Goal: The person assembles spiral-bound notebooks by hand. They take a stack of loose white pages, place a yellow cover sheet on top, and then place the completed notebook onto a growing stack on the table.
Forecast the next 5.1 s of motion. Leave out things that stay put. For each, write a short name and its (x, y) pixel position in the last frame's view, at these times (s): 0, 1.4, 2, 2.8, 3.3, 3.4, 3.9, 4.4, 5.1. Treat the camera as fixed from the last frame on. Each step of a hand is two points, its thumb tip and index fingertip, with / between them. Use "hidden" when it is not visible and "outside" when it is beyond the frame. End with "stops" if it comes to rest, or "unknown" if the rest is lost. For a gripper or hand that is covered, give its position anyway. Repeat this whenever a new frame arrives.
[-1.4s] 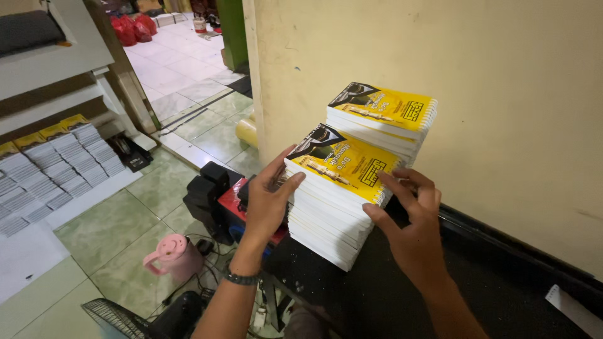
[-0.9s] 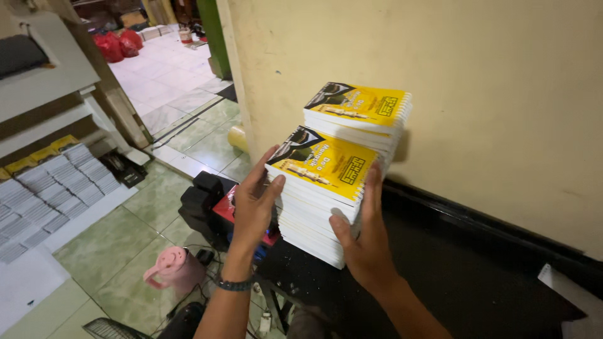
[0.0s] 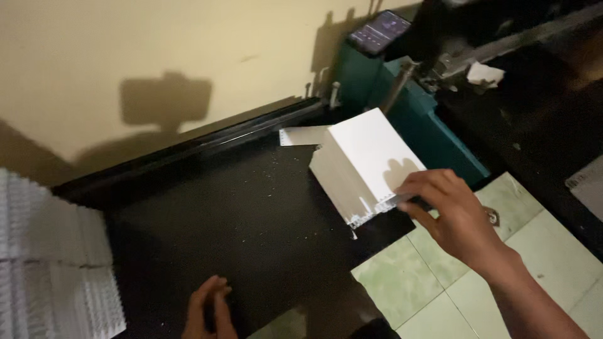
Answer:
spiral notebook with yellow cover: (377, 155) (229, 308) (221, 323) (255, 238) (253, 238) (253, 237) (230, 178) stops
left hand: (221, 299)/(215, 274) (237, 297)/(229, 282) (227, 323)/(220, 300) (230, 277)/(201, 257) (264, 281)/(211, 260) (264, 284)/(216, 254) (237, 209)/(189, 181) (241, 211)/(189, 182) (238, 208)/(195, 184)
right hand: (401, 210)/(398, 193) (252, 290)/(239, 286) (255, 292)/(240, 281) (257, 199)/(260, 178) (296, 250)/(299, 218) (288, 279)/(288, 231) (255, 204)/(258, 175) stops

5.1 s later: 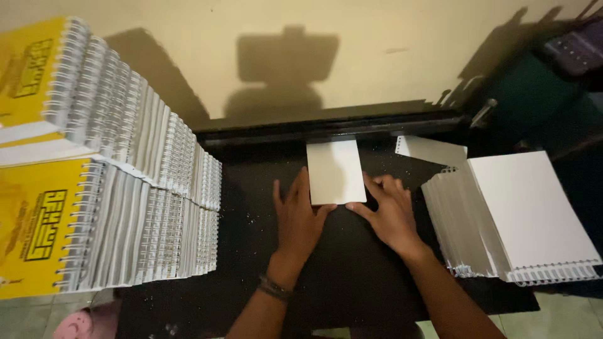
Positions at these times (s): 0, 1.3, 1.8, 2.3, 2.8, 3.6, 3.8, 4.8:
spiral notebook with yellow cover: (335, 171) (335, 171) (335, 172) (334, 189) (350, 215) (352, 210) (351, 209) (341, 193)
left hand: (336, 205)/(304, 169) (335, 204)/(306, 167) (335, 205)/(303, 167) (316, 191)/(289, 174) (328, 220)/(325, 207) (338, 225)/(330, 210) (335, 222)/(331, 208) (335, 219)/(329, 195)
right hand: (351, 205)/(363, 174) (350, 207)/(361, 175) (349, 207)/(361, 176) (361, 187)/(366, 181) (360, 219)/(368, 183) (362, 213)/(354, 198) (361, 212)/(355, 197) (347, 202)/(375, 163)

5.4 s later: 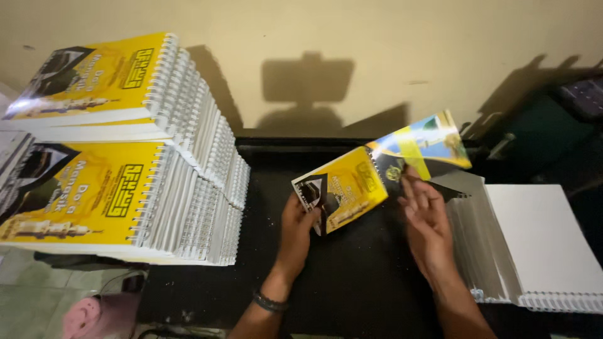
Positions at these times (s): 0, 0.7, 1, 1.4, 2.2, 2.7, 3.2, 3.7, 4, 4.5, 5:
spiral notebook with yellow cover: (341, 190) (355, 212) (356, 210) (350, 216) (61, 201) (66, 188) (71, 185) (62, 195) (62, 198) (50, 204) (50, 204)
spiral notebook with yellow cover: (541, 243) (541, 243) (541, 243) (541, 243) (541, 243) (541, 243) (541, 243) (541, 243) (541, 243) (541, 243) (555, 258)
left hand: (319, 208)/(315, 186) (339, 216)/(307, 178) (329, 215)/(322, 199) (312, 237)/(312, 218) outside outside (16, 234)/outside (3, 241)/outside outside (237, 308)/(244, 298) (317, 294)/(322, 278)
right hand: (409, 205)/(417, 184) (385, 221)/(387, 205) (389, 215)/(387, 195) (386, 224)/(396, 192) (132, 241)/(112, 196) (106, 243)/(113, 193) (99, 242)/(111, 195) (99, 222)/(79, 147) (104, 238)/(100, 156) (413, 320)/(410, 300) outside

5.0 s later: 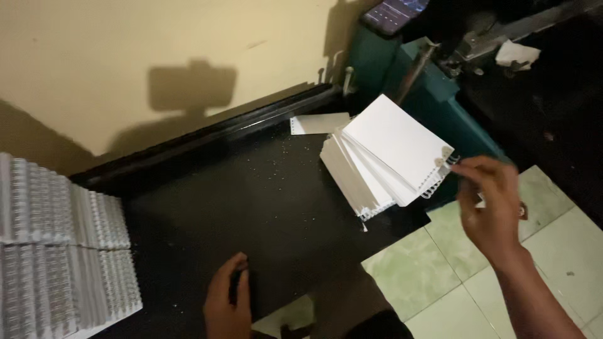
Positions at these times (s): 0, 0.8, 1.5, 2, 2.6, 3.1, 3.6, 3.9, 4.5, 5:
spiral notebook with yellow cover: (398, 146) (389, 150) (227, 318) (230, 315) (239, 319) (237, 310) (261, 233) (261, 231) (246, 206) (232, 173)
left hand: (242, 273)/(243, 256) (228, 286)/(231, 267) (233, 326)/(222, 305) (219, 329)/(218, 310) (238, 326)/(218, 294) (232, 319)/(218, 296) (250, 267)/(232, 244) (261, 275)/(214, 254) (256, 241)/(213, 212) (239, 202)/(198, 180)
right hand: (466, 179)/(454, 167) (441, 136)/(444, 131) (264, 292)/(257, 286) (270, 293)/(243, 277) (276, 301)/(258, 287) (271, 297)/(254, 277) (261, 189)/(259, 182) (303, 228)/(301, 206) (277, 232)/(280, 194) (261, 196)/(264, 163)

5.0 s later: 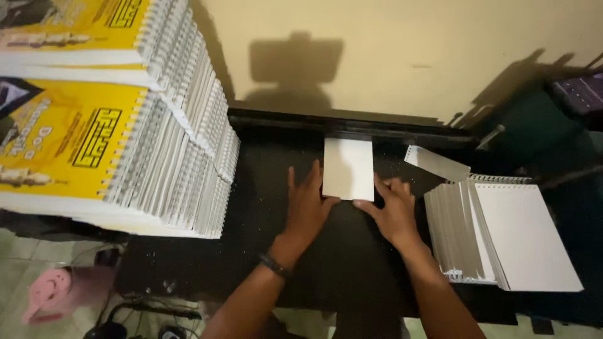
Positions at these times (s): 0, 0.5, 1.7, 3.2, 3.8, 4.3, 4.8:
spiral notebook with yellow cover: (349, 169) (349, 166) (352, 166) (353, 168) (351, 189) (359, 203) (357, 202)
left hand: (340, 197)/(318, 160) (340, 198)/(319, 156) (344, 196)/(326, 159) (344, 197)/(322, 163) (330, 184)/(315, 163) (345, 203)/(344, 191) (339, 199)/(340, 189)
right hand: (357, 201)/(373, 174) (360, 200)/(375, 172) (360, 202)/(375, 175) (362, 202)/(376, 176) (365, 203)/(387, 185) (358, 219)/(367, 195) (358, 218)/(361, 195)

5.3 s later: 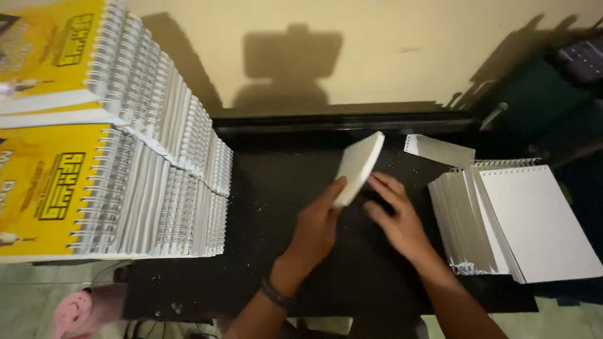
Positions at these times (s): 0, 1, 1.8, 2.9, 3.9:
spiral notebook with yellow cover: (358, 169) (349, 189) (328, 185) (343, 192) (339, 197)
left hand: (339, 205)/(342, 181) (333, 203)/(329, 183) (304, 199)/(305, 177) (336, 206)/(300, 170) (322, 200)/(311, 183)
right hand: (368, 204)/(369, 178) (374, 187)/(421, 168) (390, 182)/(398, 165) (375, 202)/(384, 187) (375, 199)/(383, 188)

